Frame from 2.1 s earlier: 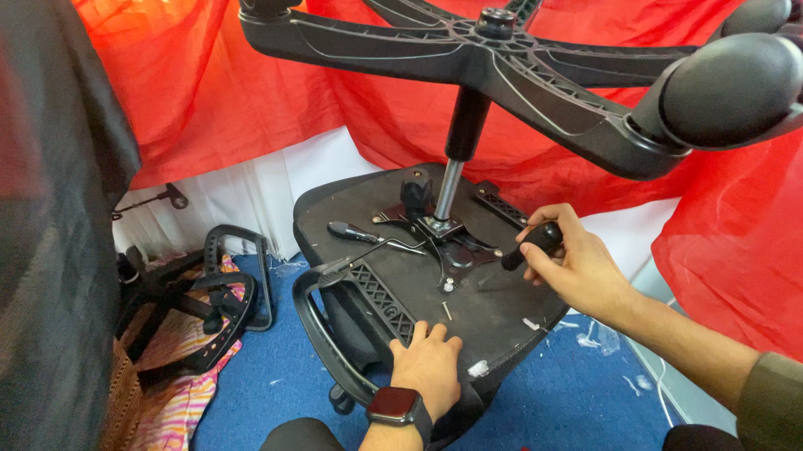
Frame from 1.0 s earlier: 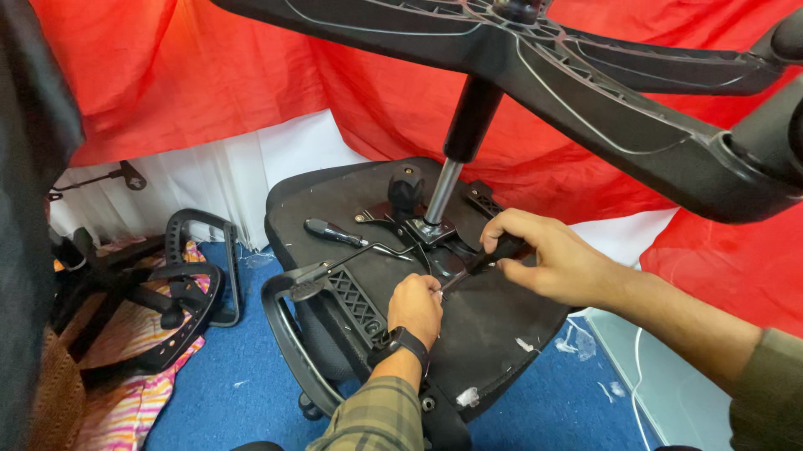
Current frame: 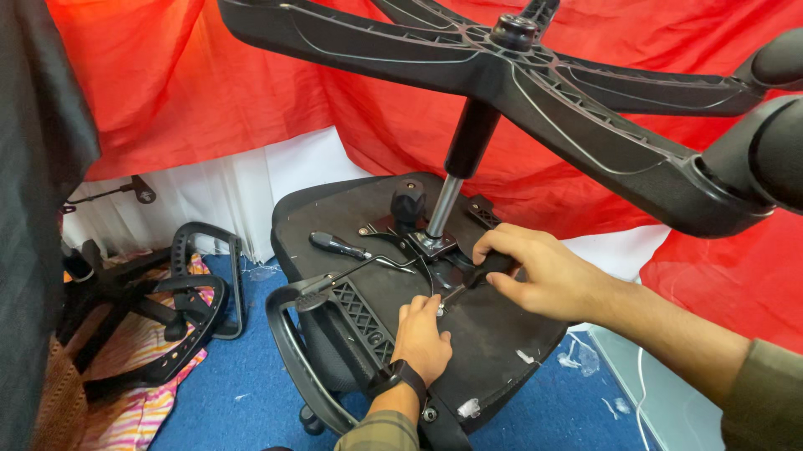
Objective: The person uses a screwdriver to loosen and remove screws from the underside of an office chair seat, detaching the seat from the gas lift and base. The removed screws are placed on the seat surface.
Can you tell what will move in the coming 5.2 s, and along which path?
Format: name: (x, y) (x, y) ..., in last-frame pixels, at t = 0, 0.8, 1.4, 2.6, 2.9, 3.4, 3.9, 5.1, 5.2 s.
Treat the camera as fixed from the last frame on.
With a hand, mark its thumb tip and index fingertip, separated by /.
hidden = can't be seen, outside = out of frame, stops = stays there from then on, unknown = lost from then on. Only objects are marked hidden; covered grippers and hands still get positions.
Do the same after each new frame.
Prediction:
black-handled screwdriver: (482, 271) (477, 265) (469, 267) (479, 265) (479, 266) (480, 265) (470, 265) stops
long silver screw: (443, 337) (443, 337) (443, 337) (443, 337) (443, 337) (446, 336) (472, 351) hidden hidden
left hand: (446, 336)/(437, 296) (438, 347)/(432, 334) (448, 351)/(436, 349) (485, 366)/(461, 383) (480, 368)/(462, 379) (447, 350)/(437, 325) (443, 329)/(437, 301) (422, 331)/(421, 307) (427, 327)/(425, 305)
right hand: (493, 282)/(481, 261) (474, 258)/(489, 234) (468, 258)/(482, 243) (489, 267)/(483, 237) (493, 267)/(484, 236) (487, 259)/(499, 243) (470, 258)/(476, 241) (474, 255)/(469, 230) (467, 254)/(467, 230)

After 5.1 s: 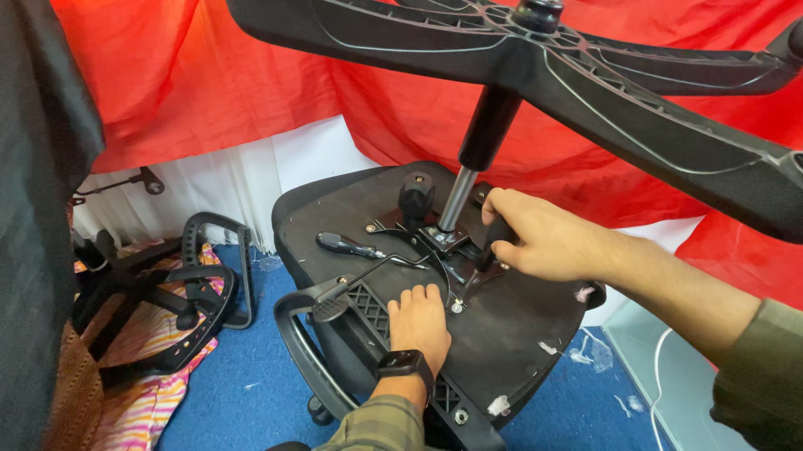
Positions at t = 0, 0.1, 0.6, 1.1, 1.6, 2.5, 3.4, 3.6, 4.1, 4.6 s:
black office chair: (444, 236) (444, 236) (444, 236) (444, 236) (444, 236) (446, 237) (437, 235) (434, 235) (426, 240) (425, 239)
left hand: (433, 323)/(433, 299) (439, 319)/(437, 297) (463, 310)/(459, 289) (461, 308)/(459, 301) (465, 318)/(454, 289) (440, 332)/(432, 339) (446, 335)/(437, 345) (448, 339)/(440, 348) (448, 332)/(438, 343) (456, 313)/(449, 306)
right hand: (495, 247)/(490, 222) (488, 246)/(487, 221) (480, 238)/(484, 212) (483, 231)/(486, 216) (497, 247)/(493, 228) (496, 246)/(523, 234) (478, 232)/(510, 223) (480, 225)/(500, 212) (477, 234)/(477, 213) (475, 238)/(479, 214)

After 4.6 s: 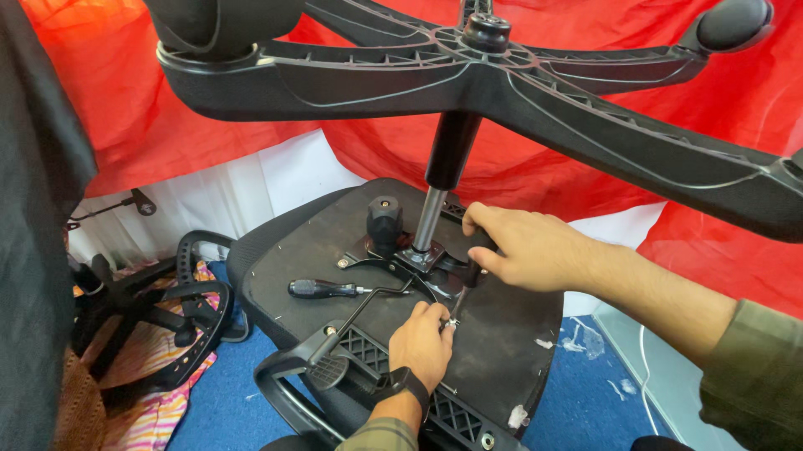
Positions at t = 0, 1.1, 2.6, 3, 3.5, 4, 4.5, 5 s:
right hand: (466, 255)/(469, 230) (458, 260)/(478, 244) (457, 256)/(467, 235) (469, 239)/(471, 226) (469, 245)/(467, 225) (469, 259)/(480, 235) (471, 263)/(486, 247) (465, 255)/(482, 239)

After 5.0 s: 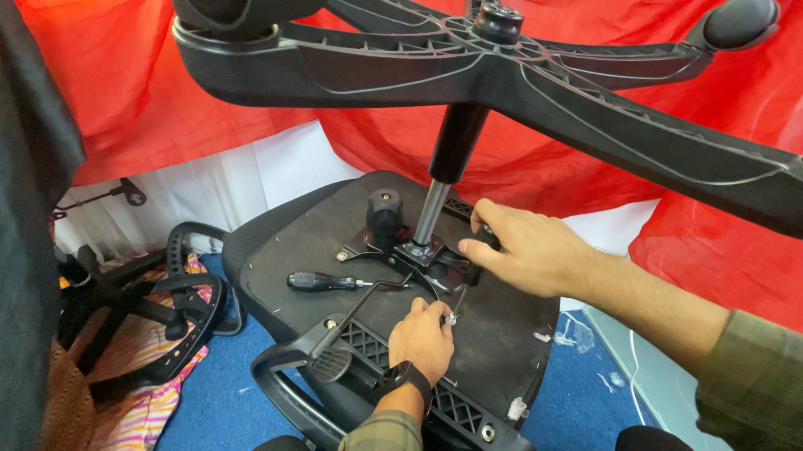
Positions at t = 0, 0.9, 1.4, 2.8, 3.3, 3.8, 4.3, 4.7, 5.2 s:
right hand: (469, 248)/(485, 233) (480, 252)/(469, 233) (469, 244)/(471, 223) (471, 247)/(475, 222) (464, 243)/(470, 226) (467, 245)/(467, 224) (488, 250)/(483, 222) (477, 256)/(495, 245) (469, 248)/(485, 238)

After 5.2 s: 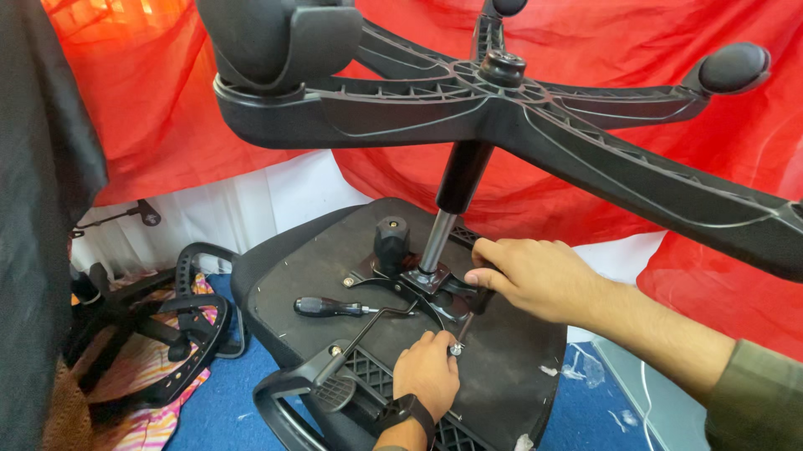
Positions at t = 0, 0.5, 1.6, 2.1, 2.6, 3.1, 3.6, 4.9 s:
right hand: (474, 277)/(489, 267) (492, 272)/(497, 269) (468, 278)/(490, 269) (490, 281)/(493, 262) (484, 281)/(491, 261) (479, 273)/(478, 252) (480, 278)/(476, 257) (491, 273)/(494, 260)

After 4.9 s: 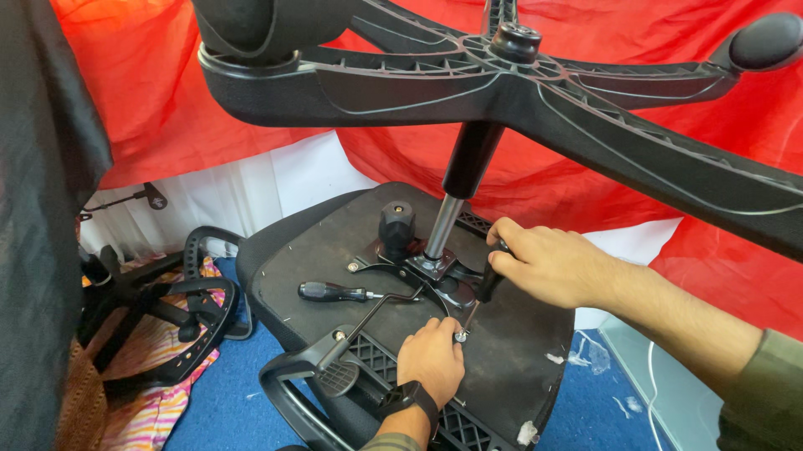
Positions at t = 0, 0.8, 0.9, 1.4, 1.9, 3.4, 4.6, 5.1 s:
right hand: (498, 257)/(502, 244) (495, 253)/(516, 245) (491, 251)/(491, 221) (493, 261)/(486, 237) (491, 262)/(495, 240) (498, 261)/(502, 240) (489, 262)/(500, 251) (491, 270)/(489, 248)

